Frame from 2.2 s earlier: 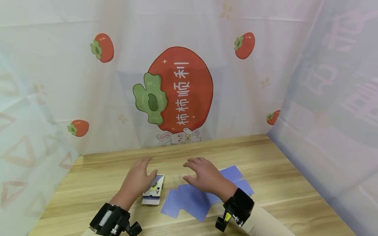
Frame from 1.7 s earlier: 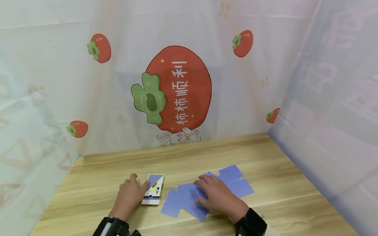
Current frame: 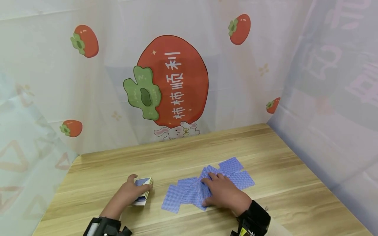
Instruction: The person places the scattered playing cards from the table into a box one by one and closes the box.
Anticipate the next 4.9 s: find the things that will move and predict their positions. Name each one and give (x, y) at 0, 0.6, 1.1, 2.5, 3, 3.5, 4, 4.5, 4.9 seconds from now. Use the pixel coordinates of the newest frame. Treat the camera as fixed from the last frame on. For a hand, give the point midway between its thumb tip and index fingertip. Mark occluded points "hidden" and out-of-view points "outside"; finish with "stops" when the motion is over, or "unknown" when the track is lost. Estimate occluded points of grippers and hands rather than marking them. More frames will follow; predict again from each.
playing card box: (142, 189) (137, 196) (141, 197) (139, 189) (135, 190) (134, 187) (130, 187) stops
blue-backed playing card: (210, 195) (215, 193) (217, 192) (216, 192) (215, 195) (215, 198) (215, 198) (218, 199) (219, 194)
left hand: (140, 181) (137, 187) (139, 195) (140, 195) (136, 194) stops
right hand: (199, 194) (206, 195) (209, 195) (204, 195) (201, 197) (200, 196) (201, 199) (207, 200) (210, 194)

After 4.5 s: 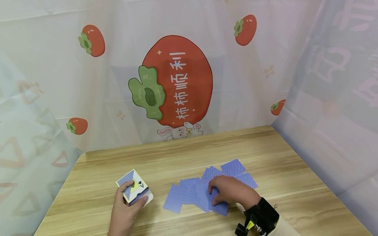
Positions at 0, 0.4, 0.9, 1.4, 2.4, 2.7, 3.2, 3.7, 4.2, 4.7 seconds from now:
playing card box: (133, 187) (133, 188) (136, 188) (143, 188) (150, 187) (147, 187) (150, 188) (151, 188) stops
blue-backed playing card: (220, 201) (221, 195) (208, 192) (180, 196) (170, 206) (171, 206) (169, 204) (167, 202) (166, 203) (162, 199)
left hand: (136, 190) (136, 191) (139, 191) (146, 192) (152, 194) (150, 192) (152, 194) (153, 195) stops
right hand: (209, 201) (211, 195) (202, 184) (176, 190) (165, 199) (166, 199) (167, 197) (166, 197) (164, 199) (164, 200)

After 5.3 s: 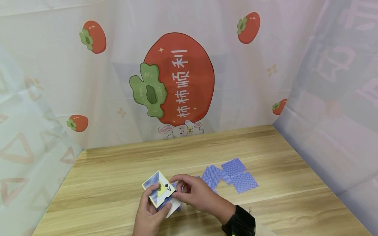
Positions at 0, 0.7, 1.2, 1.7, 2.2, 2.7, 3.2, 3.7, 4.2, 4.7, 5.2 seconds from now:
playing card box: (158, 189) (155, 188) (152, 187) (147, 185) (144, 184) stops
left hand: (162, 195) (159, 195) (155, 193) (150, 192) (147, 191) stops
right hand: (167, 190) (172, 185) (177, 181) (183, 178) (189, 176) (196, 180) (193, 181) (180, 194) (176, 209) (182, 203) (186, 200)

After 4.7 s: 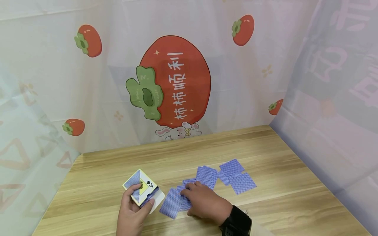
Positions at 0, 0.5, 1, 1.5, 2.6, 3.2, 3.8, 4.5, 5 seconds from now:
playing card box: (141, 187) (141, 188) (141, 188) (142, 187) (143, 187) (144, 187) (145, 188) (148, 188) (148, 189)
blue-backed playing card: hidden hidden hidden hidden (205, 205) (199, 211) (188, 221) (175, 209) (174, 207)
left hand: (144, 193) (144, 194) (145, 194) (145, 194) (146, 192) (145, 193) (147, 193) (151, 194) (151, 196)
right hand: (180, 205) (184, 203) (190, 200) (194, 199) (191, 198) (183, 211) (178, 220) (169, 202) (168, 200)

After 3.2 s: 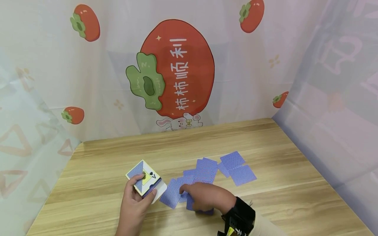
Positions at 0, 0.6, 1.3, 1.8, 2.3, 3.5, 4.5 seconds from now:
playing card box: (144, 178) (146, 179) (148, 180) (149, 181) (151, 181) stops
blue-backed playing card: (200, 203) (188, 212) (176, 201) (175, 199) (171, 201) hidden hidden
left hand: (146, 184) (148, 185) (151, 186) (152, 187) (154, 189) stops
right hand: (184, 203) (179, 212) (169, 194) (169, 193) (168, 193) (167, 183) (179, 183)

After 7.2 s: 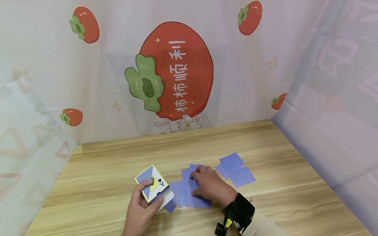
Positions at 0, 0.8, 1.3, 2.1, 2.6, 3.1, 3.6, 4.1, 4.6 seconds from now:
blue-backed playing card: hidden hidden hidden (184, 207) (183, 207) (183, 206) (183, 209) (185, 217) (189, 223)
blue-backed playing card: (170, 199) (169, 203) (166, 208) stops
blue-backed playing card: hidden hidden hidden hidden hidden (202, 213) (209, 220) (216, 226) (216, 226)
right hand: (188, 187) (175, 194) (177, 202) (179, 208) (179, 209) (179, 208) (178, 209) (175, 219) (174, 225)

